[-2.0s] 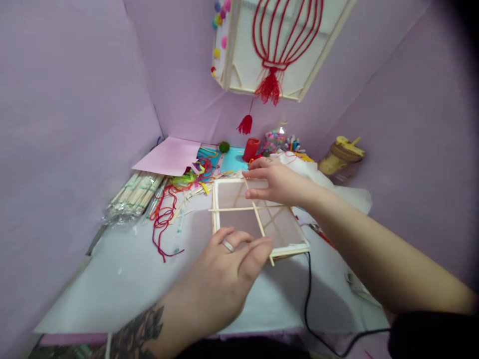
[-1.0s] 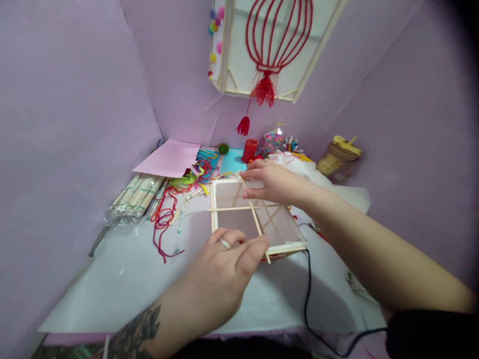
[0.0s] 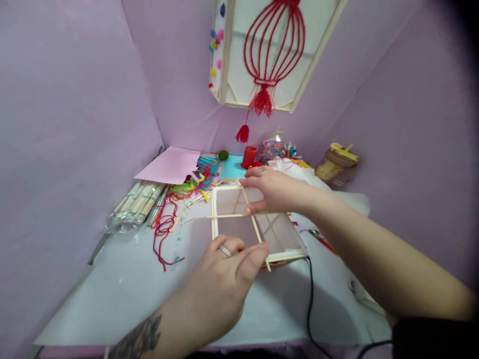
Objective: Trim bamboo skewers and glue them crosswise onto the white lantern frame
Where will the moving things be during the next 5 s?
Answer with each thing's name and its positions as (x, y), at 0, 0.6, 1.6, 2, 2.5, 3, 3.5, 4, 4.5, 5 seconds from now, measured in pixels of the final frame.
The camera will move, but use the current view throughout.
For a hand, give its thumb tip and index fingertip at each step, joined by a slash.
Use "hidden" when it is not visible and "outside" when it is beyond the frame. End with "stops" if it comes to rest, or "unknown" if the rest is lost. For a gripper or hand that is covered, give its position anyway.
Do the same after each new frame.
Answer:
right hand: (244, 214)/(239, 187) (244, 213)/(239, 186) (243, 212)/(240, 187) (244, 212)/(240, 187) (243, 212)/(240, 187) (244, 213)/(239, 185) (261, 195)/(253, 184) (264, 227)/(261, 228) (298, 186)/(291, 197) (318, 171)/(324, 178)

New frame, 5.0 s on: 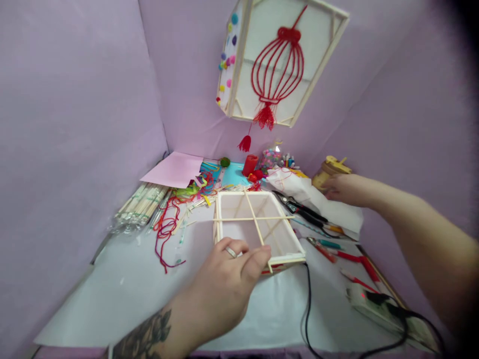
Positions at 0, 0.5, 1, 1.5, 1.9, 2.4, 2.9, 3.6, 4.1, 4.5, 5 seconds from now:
left hand: (246, 271)/(271, 252) (247, 271)/(272, 253) (247, 270)/(273, 251) (246, 268)/(272, 251) (252, 269)/(273, 249) (255, 267)/(273, 250) (255, 266)/(272, 249) (271, 272)/(282, 271) (260, 262)/(268, 264) (165, 207)/(159, 219) (207, 218)/(207, 216)
right hand: (317, 181)/(322, 188) (251, 216)/(244, 186) (248, 219)/(240, 188) (246, 219)/(238, 187) (245, 218)/(238, 184) (246, 217)/(238, 185) (246, 218)/(239, 185) (247, 218)/(237, 186) stops

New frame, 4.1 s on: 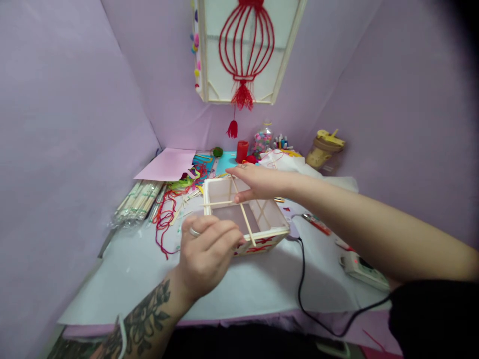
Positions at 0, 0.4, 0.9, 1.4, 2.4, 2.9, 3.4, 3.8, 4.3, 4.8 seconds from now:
left hand: (237, 237)/(244, 238) (151, 200)/(148, 212) (188, 204)/(190, 203) (234, 219)/(231, 205) (238, 224)/(229, 208) stops
right hand: (234, 202)/(224, 172) (233, 202)/(223, 173) (233, 203)/(224, 175) (233, 203)/(224, 175) (265, 225)/(250, 219) unknown

